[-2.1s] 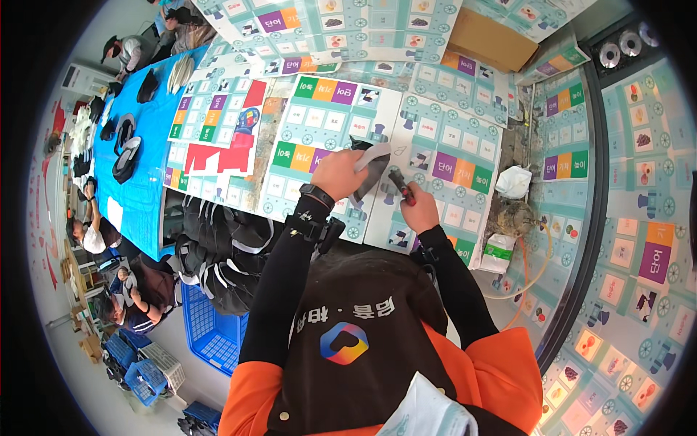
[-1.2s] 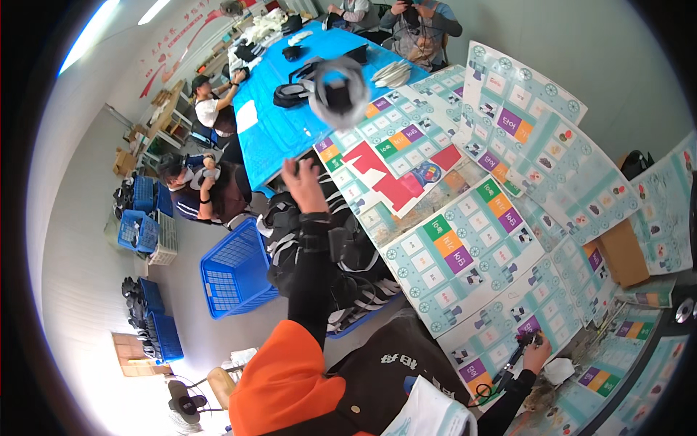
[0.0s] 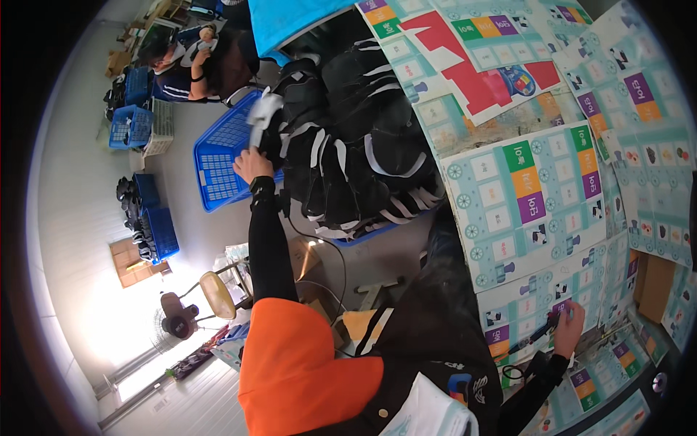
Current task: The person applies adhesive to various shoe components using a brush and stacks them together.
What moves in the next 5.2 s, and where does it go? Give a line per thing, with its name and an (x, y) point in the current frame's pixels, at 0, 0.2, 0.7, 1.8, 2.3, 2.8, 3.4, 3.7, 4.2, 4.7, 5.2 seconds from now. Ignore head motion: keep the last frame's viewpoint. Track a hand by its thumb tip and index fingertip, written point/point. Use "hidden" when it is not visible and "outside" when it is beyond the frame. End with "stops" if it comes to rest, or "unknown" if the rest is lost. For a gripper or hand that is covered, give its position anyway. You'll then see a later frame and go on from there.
black and gray shoe upper: (268, 131) (265, 136) (570, 284) (521, 296) (516, 292) (535, 308) (570, 295) (565, 291) stops
glue spray gun with hose: (548, 325) (548, 325) (548, 325) (548, 325) (548, 325) (548, 325) (548, 325) (553, 317) (544, 319) (540, 306) (541, 307)
left hand: (269, 156)/(261, 152) (283, 140)/(276, 136) (524, 264)/(521, 258) (516, 275)/(524, 266) (518, 266)/(517, 262) (554, 267)/(551, 266) (577, 273)/(579, 259) (568, 283)/(571, 272) stops
right hand: (566, 312)/(568, 303) (558, 306)/(565, 292) (569, 310)/(603, 295) (542, 300)/(548, 295) (543, 291)/(543, 288) (565, 309)/(576, 297) (543, 298)/(553, 294) (538, 318)/(550, 323) (533, 323)/(537, 312) (529, 313)/(531, 301) (531, 314)/(534, 304)

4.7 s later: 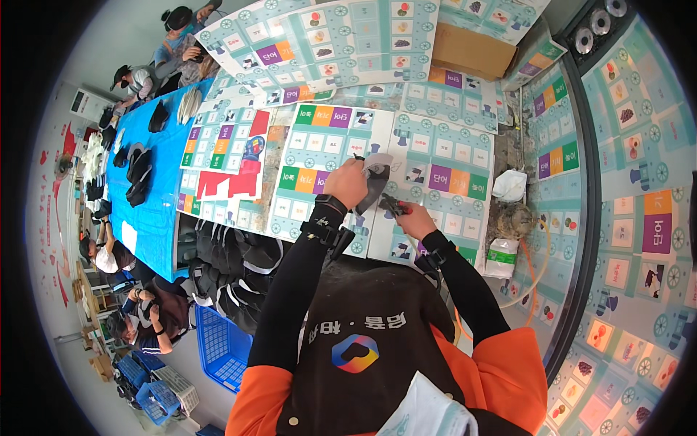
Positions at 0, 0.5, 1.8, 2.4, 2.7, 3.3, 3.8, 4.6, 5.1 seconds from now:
black and gray shoe upper: (372, 181) (372, 181) (369, 186) (371, 184) (372, 185) (359, 178) (195, 169) hidden hidden
glue spray gun with hose: (393, 206) (392, 206) (384, 212) (391, 202) (397, 199) (388, 204) (441, 198) (448, 214) (448, 214)
left hand: (362, 175)/(360, 169) (361, 177)/(359, 171) (354, 182)/(350, 176) (356, 181)/(353, 173) (356, 182)/(353, 175) (340, 181)/(337, 178) (189, 213)/(188, 211) (276, 334)/(273, 343) (247, 321)/(247, 324)
right hand: (398, 218)/(397, 211) (399, 217)/(397, 209) (394, 222)/(391, 216) (399, 211)/(398, 208) (404, 211)/(403, 207) (396, 218)/(392, 206) (451, 197)/(454, 187) (397, 182)/(393, 176) (407, 198)/(401, 192)

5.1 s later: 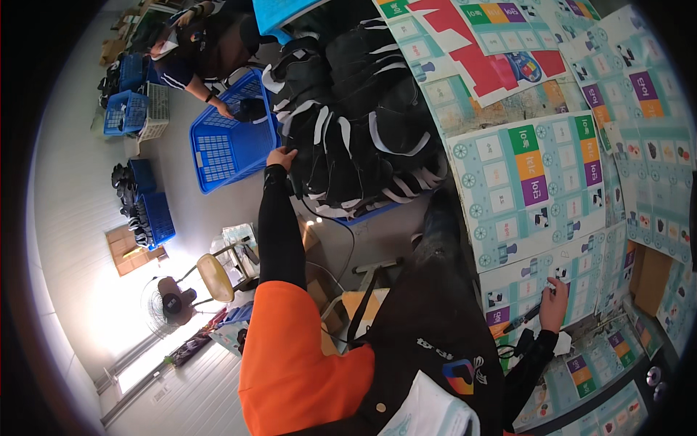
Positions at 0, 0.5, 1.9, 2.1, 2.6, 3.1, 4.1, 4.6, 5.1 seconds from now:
black and gray shoe upper: (302, 163) (440, 166) (500, 253) (502, 255) (504, 248) (528, 247) (536, 255) (536, 259) (528, 250)
left hand: (295, 151)/(290, 152) (408, 170)/(423, 170) (508, 240)/(509, 231) (510, 237)/(511, 231) (519, 215)/(515, 222) (281, 153)/(222, 142) (188, 387)/(88, 284) (385, 401)/(393, 318) (490, 271)/(497, 226)
right hand: (548, 291)/(550, 281) (497, 275)/(536, 234) (532, 253)/(539, 242) (536, 257)/(541, 248) (543, 236)/(540, 230) (582, 257)/(592, 242) (592, 259)/(601, 243) (590, 269)/(600, 254) (575, 252)/(583, 244)

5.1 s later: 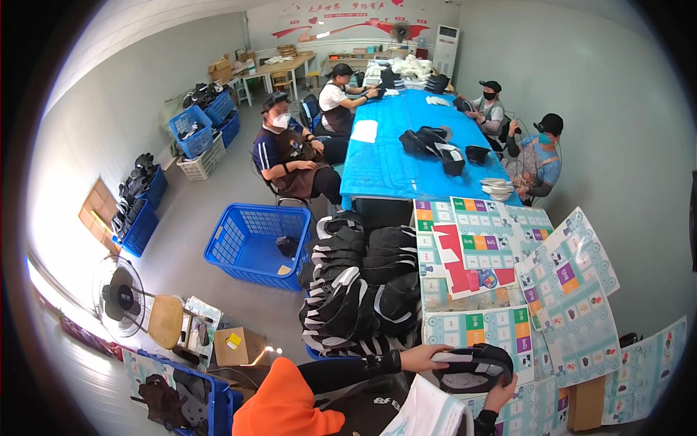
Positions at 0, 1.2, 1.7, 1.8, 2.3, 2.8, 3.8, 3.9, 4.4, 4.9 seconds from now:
black and gray shoe upper: (470, 368) (491, 377) (490, 367) (491, 367) (488, 369) (505, 378) (488, 384) stops
left hand: (446, 367)/(452, 346) (309, 271)/(306, 255) (346, 270)/(324, 241) (373, 278)/(356, 240) (491, 355)/(499, 340) (506, 378)/(504, 375) (501, 379)/(498, 375) (501, 380)/(498, 375) (499, 380)/(497, 376) (496, 378)/(493, 373)
right hand: (505, 377)/(511, 372) (508, 387)/(514, 382) (505, 379)/(511, 374) (505, 381)/(511, 376) (484, 384)/(491, 379) outside (468, 413)/(470, 409) (466, 413)/(468, 409) (466, 413)/(469, 409) (468, 409)/(470, 404)

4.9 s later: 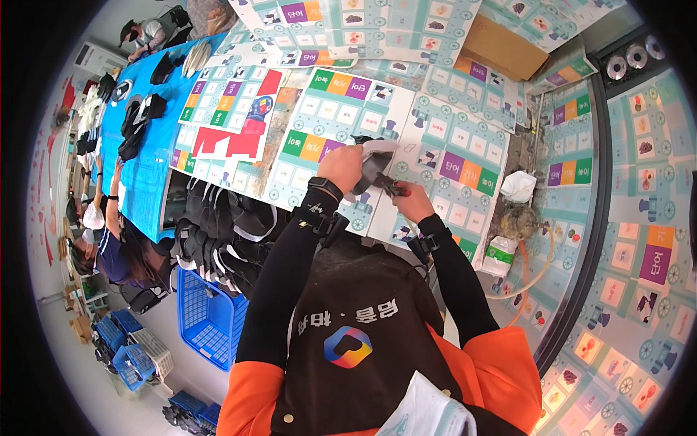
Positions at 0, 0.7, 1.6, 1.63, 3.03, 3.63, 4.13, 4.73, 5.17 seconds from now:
black and gray shoe upper: (374, 163) (375, 163) (377, 165) (379, 165) (97, 142) hidden hidden hidden hidden
black and gray shoe upper: hidden hidden hidden hidden hidden (235, 270) (208, 275) (261, 207) (349, 157)
glue spray gun with hose: (389, 185) (391, 193) (402, 186) (406, 185) (446, 186) stops
left hand: (363, 158)/(356, 158) (365, 157)/(357, 157) (369, 156)/(363, 157) (370, 155)/(363, 157) (269, 237)/(253, 232) (255, 284)/(243, 291) (237, 280)/(233, 283) (249, 233)/(264, 216) (183, 419)/(183, 421)
right hand: (396, 198)/(393, 190) (397, 206)/(395, 196) (409, 200)/(408, 194) (410, 199)/(410, 193) (440, 172)/(439, 164) (415, 166)/(410, 158) (417, 175)/(409, 167) (300, 199)/(273, 165) (376, 137)/(379, 119)

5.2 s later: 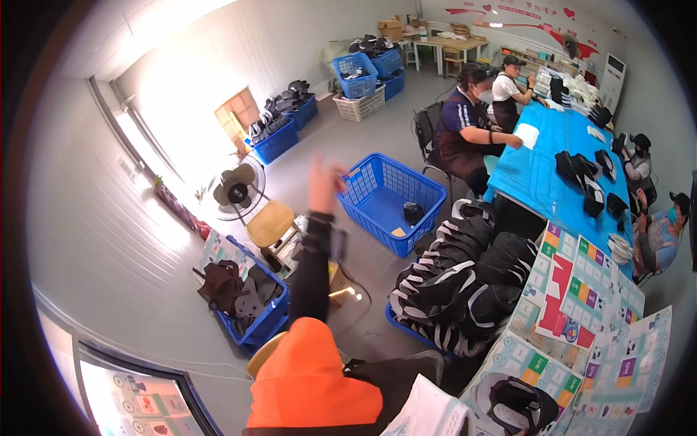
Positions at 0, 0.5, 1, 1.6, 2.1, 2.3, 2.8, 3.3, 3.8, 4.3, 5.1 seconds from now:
black and gray shoe upper: (517, 404) (525, 378) (523, 389) (520, 378) (495, 372) (491, 371) (487, 369) (482, 377) (497, 396) (499, 394) (547, 395)
left hand: (337, 165)/(328, 156) (401, 271)/(424, 247) (415, 241)/(431, 237) (453, 395)/(514, 381) (510, 365)/(519, 363) (512, 362)/(519, 360) (515, 354)/(515, 353) (519, 366)/(513, 366) (514, 352)/(517, 350) (510, 340)/(512, 343) (518, 347)/(521, 352)
right hand: (527, 426)/(537, 427) (540, 408)/(553, 409) (541, 413)/(554, 412) (532, 403)/(546, 399) (510, 396)/(530, 384) (509, 394)/(529, 382) (509, 386)/(514, 387) (512, 389)/(524, 379) (528, 422)/(540, 414) (533, 419)/(540, 416) (539, 416)/(543, 418)

